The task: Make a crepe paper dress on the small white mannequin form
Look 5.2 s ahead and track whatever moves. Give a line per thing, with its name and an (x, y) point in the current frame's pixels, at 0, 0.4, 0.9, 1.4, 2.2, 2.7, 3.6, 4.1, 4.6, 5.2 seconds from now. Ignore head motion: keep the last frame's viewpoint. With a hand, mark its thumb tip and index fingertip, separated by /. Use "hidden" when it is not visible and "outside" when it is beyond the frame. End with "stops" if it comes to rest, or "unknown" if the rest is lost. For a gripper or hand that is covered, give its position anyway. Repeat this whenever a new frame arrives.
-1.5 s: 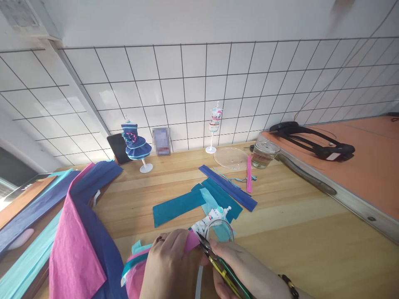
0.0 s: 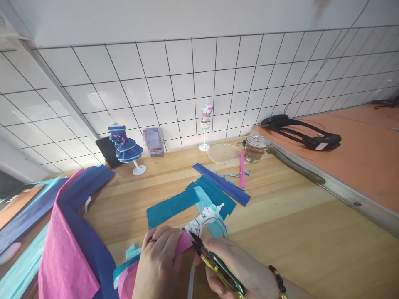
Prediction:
small white mannequin with pink and teal paper skirt: (192, 228) (191, 228) (191, 232) (191, 232) (191, 231) (191, 231) (194, 233) (193, 233) (194, 234) (198, 239)
yellow and green thread snips: (213, 262) (212, 263) (213, 261) (210, 256) (210, 256) (212, 254) (213, 265) (209, 264) (215, 262) (219, 271)
roll of white double-sided tape: (213, 233) (213, 233) (213, 234) (213, 235) (213, 235) (213, 235) (215, 239) (213, 238) (214, 240) (220, 250)
left hand: (180, 243)/(184, 240) (184, 251)/(188, 243) (178, 245)/(183, 236) (177, 248)/(183, 237) (174, 245)/(182, 238) (176, 243)/(183, 238) (179, 246)/(185, 240) (180, 248)/(186, 242) (185, 254)/(188, 246) (188, 263)/(192, 273)
right hand: (204, 236)/(193, 262) (204, 237)/(191, 262) (203, 235)/(201, 258) (203, 232)/(199, 253) (203, 233)/(199, 255) (203, 227)/(199, 258) (203, 237)/(198, 273) (200, 234)/(195, 265) (207, 234)/(198, 265) (213, 242)/(205, 278)

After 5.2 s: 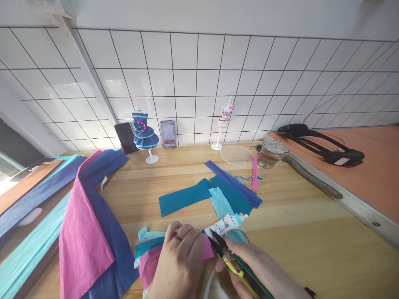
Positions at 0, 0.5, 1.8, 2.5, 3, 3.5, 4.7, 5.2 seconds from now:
small white mannequin with pink and teal paper skirt: (213, 231) (213, 229) (213, 234) (215, 235) (217, 238) (217, 238) (220, 240) (215, 245)
yellow and green thread snips: (234, 262) (227, 261) (248, 230) (246, 255) (249, 256) (253, 258) (231, 214) (223, 217)
roll of white double-sided tape: (235, 243) (234, 242) (234, 256) (236, 282) (240, 285) (245, 289) (233, 229) (211, 260)
left hand: (202, 250)/(206, 261) (201, 246)/(208, 247) (200, 247)/(210, 247) (206, 243)/(213, 248) (208, 250)/(215, 254) (205, 258)/(214, 259) (218, 265)/(218, 255) (212, 233)/(216, 242)
right hand: (228, 235)/(218, 267) (215, 234)/(214, 261) (238, 231)/(233, 236) (233, 253)/(252, 274) unknown

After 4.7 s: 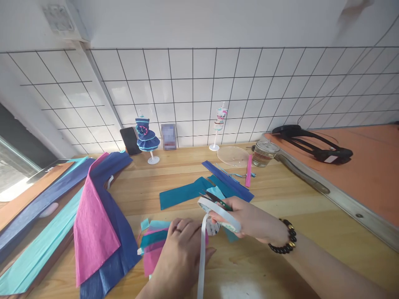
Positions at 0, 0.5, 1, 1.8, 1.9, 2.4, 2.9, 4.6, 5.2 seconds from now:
yellow and green thread snips: (218, 202) (210, 203) (228, 223) (218, 222) (217, 222) (217, 222) (218, 224) (282, 223) (282, 223)
roll of white double-sided tape: (219, 214) (196, 235) (198, 236) (194, 234) (194, 235) (195, 233) (193, 231) hidden (323, 217)
left hand: (208, 246)/(208, 239) (203, 219)/(206, 226) (201, 209)/(205, 216) (202, 215)/(205, 222) (202, 216)/(207, 219) (201, 215)/(205, 220) (196, 210)/(198, 219) (190, 218)/(192, 203) (182, 217)/(184, 207)
right hand: (210, 212)/(217, 221) (202, 205)/(215, 224) (230, 228)/(228, 227) (215, 226)/(215, 228) (215, 225)/(216, 229) (215, 224)/(216, 231) (216, 226)/(215, 227) unknown

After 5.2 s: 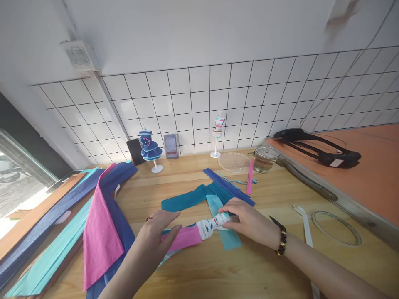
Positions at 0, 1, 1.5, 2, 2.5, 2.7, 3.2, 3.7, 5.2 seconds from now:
small white mannequin with pink and teal paper skirt: (204, 229) (186, 223) (163, 208) (159, 188) (179, 179) (181, 177) (187, 173) stops
light turquoise crepe paper strip: (226, 231) (219, 217) (218, 215) (212, 225) (209, 212) (207, 207) stops
left hand: (179, 224)/(182, 215) (189, 227)/(198, 221) (163, 209)/(173, 200) (160, 185)/(162, 175) (183, 176)/(178, 166) (184, 171)/(184, 163) (188, 181)/(191, 161) (190, 179)/(191, 162) (189, 178)/(187, 160)
right hand: (223, 224)/(219, 215) (225, 208)/(217, 184) (221, 211)/(216, 214) (198, 226)/(193, 220) (184, 191)/(183, 197) (187, 185)/(187, 192) (191, 179)/(192, 187) (191, 179)/(194, 188) (190, 181)/(189, 186)

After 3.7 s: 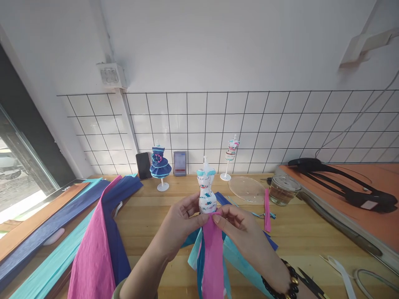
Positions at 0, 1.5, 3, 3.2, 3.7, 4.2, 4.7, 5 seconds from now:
small white mannequin with pink and teal paper skirt: (208, 204) (207, 202) (210, 203) (211, 204) (206, 200) (211, 201) (211, 203) (201, 196)
left hand: (214, 215)/(213, 192) (212, 212)/(208, 189) (212, 215)/(207, 187) (214, 214)/(210, 187) (211, 209)/(204, 184) (212, 209)/(206, 184) (216, 211)/(206, 186) (205, 202)/(190, 183)
right hand: (214, 213)/(215, 224) (213, 217)/(211, 221) (213, 215)/(214, 219) (214, 215)/(215, 218) (212, 219)/(210, 222) (214, 215)/(212, 220) (213, 214)/(216, 219) (208, 222)/(209, 229)

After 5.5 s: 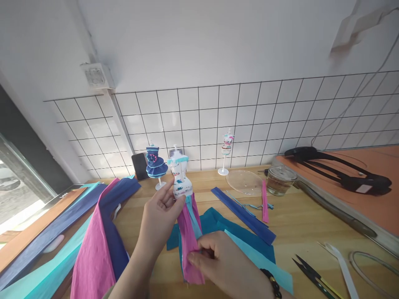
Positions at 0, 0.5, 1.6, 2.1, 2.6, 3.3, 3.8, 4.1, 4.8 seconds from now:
small white mannequin with pink and teal paper skirt: (183, 189) (170, 184) (179, 187) (180, 188) (179, 187) (205, 205) (208, 206) stops
left hand: (186, 193)/(174, 177) (171, 187)/(163, 173) (181, 192)/(173, 177) (182, 192)/(175, 176) (181, 191)/(173, 177) (204, 207)/(200, 186) (202, 204)/(205, 187) (204, 206)/(207, 186) (201, 205)/(198, 186)
right hand: (193, 255)/(213, 268) (185, 269)/(182, 275) (187, 258)/(198, 277) (192, 263)/(198, 282) (196, 224)/(208, 238) (204, 214)/(201, 202) stops

